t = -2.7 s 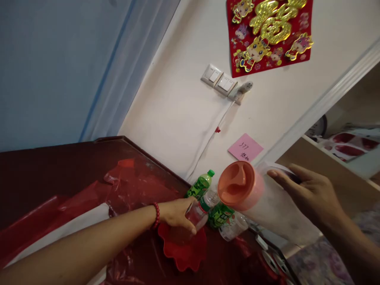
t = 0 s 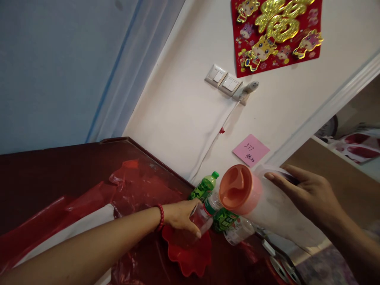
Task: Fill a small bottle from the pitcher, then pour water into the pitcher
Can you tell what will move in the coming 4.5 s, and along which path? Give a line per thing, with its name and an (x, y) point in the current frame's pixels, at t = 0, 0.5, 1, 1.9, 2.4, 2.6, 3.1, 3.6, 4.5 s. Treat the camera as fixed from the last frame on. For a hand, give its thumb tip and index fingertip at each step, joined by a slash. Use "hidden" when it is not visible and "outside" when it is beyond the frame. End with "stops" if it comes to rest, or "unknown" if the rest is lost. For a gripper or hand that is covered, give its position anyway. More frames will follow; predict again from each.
clear plastic pitcher: hidden hidden (271, 216) (238, 256) (238, 255) (239, 258) stops
orange pitcher lid: hidden hidden (240, 187) (291, 244) (293, 251) (288, 254) stops
small clear bottle with a green neck label: (200, 219) (200, 219) (200, 216) (203, 215) (204, 215) (204, 216) (206, 214) (203, 217) (198, 222)
white bottle cap: hidden hidden hidden outside outside outside outside outside (219, 196)
left hand: (201, 242)/(204, 215) (200, 241)/(204, 213) (200, 238)/(204, 211) (204, 227)/(206, 207) (205, 230)/(207, 207) (206, 232)/(207, 207) (207, 234)/(207, 210) (205, 234)/(207, 208) (202, 238)/(206, 210)

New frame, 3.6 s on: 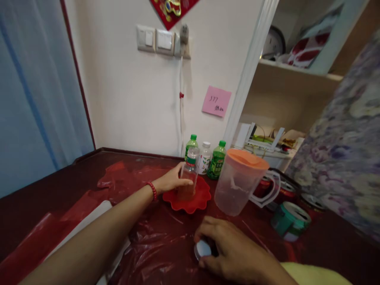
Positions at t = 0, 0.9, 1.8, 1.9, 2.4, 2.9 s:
small clear bottle with a green neck label: (189, 174) (183, 179) (182, 179) (183, 178) (183, 179) (186, 178)
white bottle cap: (203, 250) (194, 152) stops
right hand: (209, 266)/(199, 250) (191, 153)/(185, 148) (188, 151)/(186, 145) (190, 151)/(185, 147) (188, 151)/(188, 144) (189, 151)/(189, 147)

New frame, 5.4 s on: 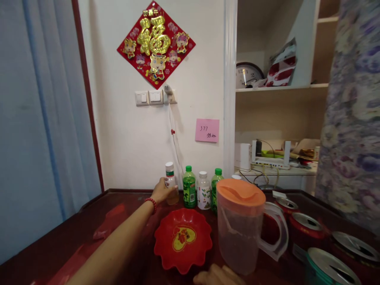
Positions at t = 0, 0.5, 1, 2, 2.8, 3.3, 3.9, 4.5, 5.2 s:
left hand: (177, 186)/(169, 181) (182, 192)/(175, 182) (166, 176)/(162, 174) (167, 253)/(173, 209) (179, 192)/(167, 162) (173, 191)/(157, 170) (151, 195)/(146, 180) (125, 229)/(127, 215) (224, 236)/(213, 202)

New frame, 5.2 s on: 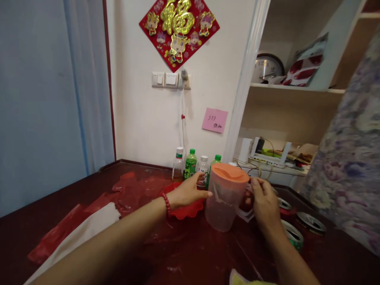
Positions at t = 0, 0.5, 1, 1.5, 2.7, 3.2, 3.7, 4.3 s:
clear plastic pitcher: (228, 202) (231, 201) (234, 179) (209, 170) (198, 161) (189, 172) (181, 182) hidden
orange pitcher lid: (236, 173) (243, 171) (315, 173) (271, 162) (275, 164) (236, 172) (223, 200) (226, 219)
left hand: (213, 196)/(209, 175) (240, 208)/(216, 165) (233, 195)/(232, 156) (207, 185)/(216, 151) (203, 174)/(185, 144) unknown

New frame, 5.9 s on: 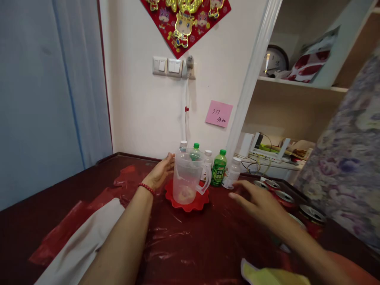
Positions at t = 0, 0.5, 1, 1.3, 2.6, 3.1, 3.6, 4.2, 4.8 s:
small clear bottle with a green neck label: (182, 157) (182, 157) (182, 157) (182, 157) hidden hidden (164, 146) (162, 145) (194, 180)
white bottle cap: (183, 143) (183, 143) (183, 143) (183, 143) hidden hidden (164, 128) (167, 115) (218, 169)
left hand: (172, 153)/(181, 157) (176, 159)/(181, 163) (173, 154)/(173, 157) (164, 140)/(163, 142) unknown
right hand: (232, 192)/(231, 187) (207, 178)/(207, 182) (208, 180)/(207, 179) (215, 177)/(211, 177) unknown

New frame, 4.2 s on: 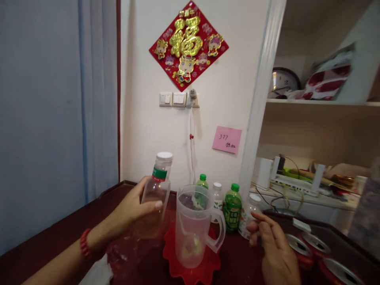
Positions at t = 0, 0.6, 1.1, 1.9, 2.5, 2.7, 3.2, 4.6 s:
small clear bottle with a green neck label: (154, 202) (192, 264) (191, 274) (166, 186) (162, 178) (163, 172) (176, 162) (190, 200)
white bottle cap: (164, 158) (228, 241) (235, 260) (260, 223) (264, 219) (264, 219) (262, 217) (244, 222)
left hand: (163, 201)/(162, 184) outside/(205, 263) outside/(213, 275) (166, 197)/(169, 175) (159, 179)/(173, 171) (158, 175)/(175, 168) (179, 168)/(191, 172) (187, 208)/(198, 187)
right hand: (264, 220)/(253, 213) (256, 251)/(234, 225) (233, 270)/(224, 254) (261, 237)/(255, 206) (266, 230)/(261, 206) (265, 228)/(259, 204) (264, 227)/(260, 204) (244, 230)/(241, 209)

